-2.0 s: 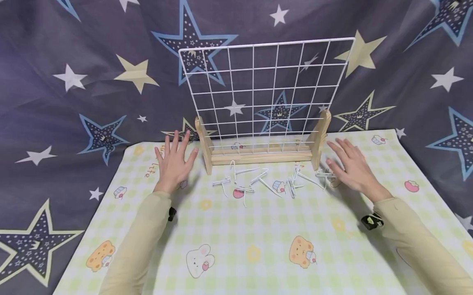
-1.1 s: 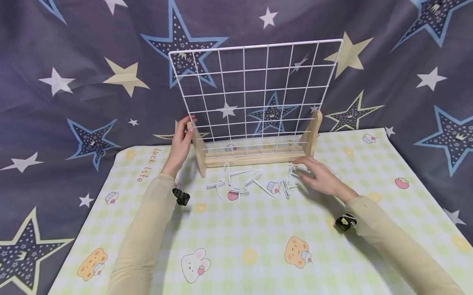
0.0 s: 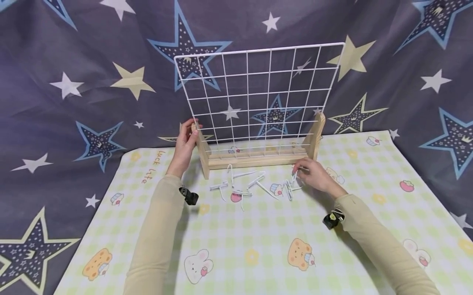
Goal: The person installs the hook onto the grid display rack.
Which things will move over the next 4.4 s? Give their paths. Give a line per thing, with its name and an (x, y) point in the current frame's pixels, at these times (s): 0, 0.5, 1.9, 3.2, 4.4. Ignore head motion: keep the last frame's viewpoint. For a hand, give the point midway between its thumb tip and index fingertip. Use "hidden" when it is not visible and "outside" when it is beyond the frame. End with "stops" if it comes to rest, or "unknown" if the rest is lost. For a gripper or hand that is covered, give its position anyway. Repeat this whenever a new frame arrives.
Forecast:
white metal hook: (296, 175) (299, 178) (286, 158) (269, 126) (258, 122)
right hand: (290, 172) (293, 171) (282, 150) (267, 123) (257, 120)

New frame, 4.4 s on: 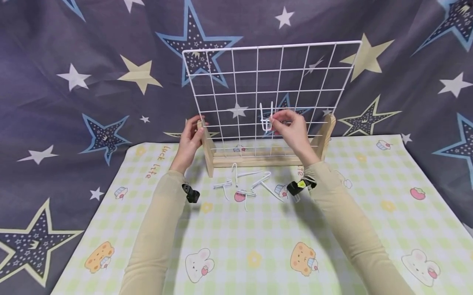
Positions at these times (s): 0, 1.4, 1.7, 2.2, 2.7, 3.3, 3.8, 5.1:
right hand: (265, 120) (272, 141) (275, 147) (283, 157) (303, 167) (323, 172) (326, 176) (326, 177)

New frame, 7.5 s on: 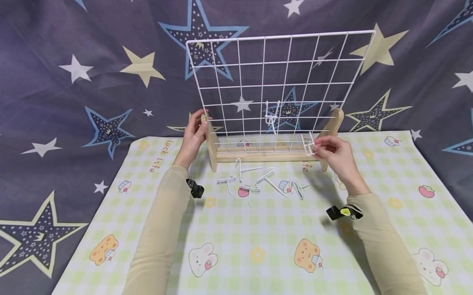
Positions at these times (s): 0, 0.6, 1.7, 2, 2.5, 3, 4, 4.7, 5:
white metal hook: (310, 147) (293, 141) (288, 137) (288, 141) (286, 142) stops
right hand: (307, 146) (291, 140) (286, 138) (285, 141) (285, 146) (286, 153) (294, 168) (301, 180) (301, 181)

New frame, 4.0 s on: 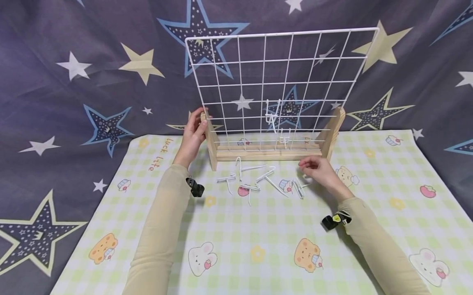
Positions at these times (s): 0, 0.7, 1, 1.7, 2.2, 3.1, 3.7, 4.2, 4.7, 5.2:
white metal hook: (299, 188) (299, 188) (299, 189) (297, 181) (300, 179) (304, 170) (306, 153) (308, 143) (316, 127) (324, 107)
right hand: (294, 167) (301, 180) (301, 181) (300, 183) (304, 176) (306, 170) (309, 152) (312, 142) (320, 127) (330, 108)

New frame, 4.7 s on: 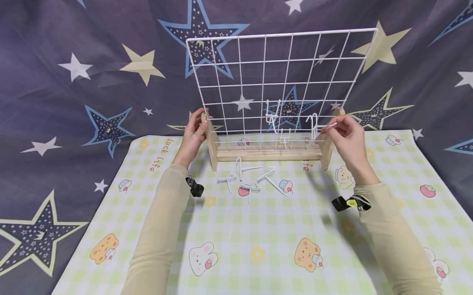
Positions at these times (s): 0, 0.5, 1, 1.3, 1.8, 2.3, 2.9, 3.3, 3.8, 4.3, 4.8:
white metal hook: (316, 127) (324, 107) (327, 95) (327, 89) (323, 93) (320, 97) stops
right hand: (320, 126) (330, 108) (333, 94) (333, 88) (322, 92) (316, 102) (305, 121) (298, 135) (288, 150) (280, 165) (275, 178)

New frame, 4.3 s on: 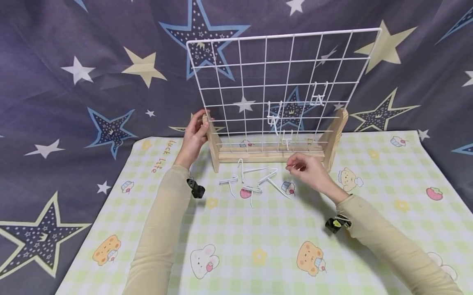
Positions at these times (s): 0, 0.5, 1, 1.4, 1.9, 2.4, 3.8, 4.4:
white metal hook: (272, 182) (272, 182) (272, 182) (271, 182) (270, 182) (270, 181) (288, 181) (294, 171)
right hand: (282, 167) (277, 180) (274, 189) (273, 191) (274, 191) (279, 185) (292, 173) (299, 168)

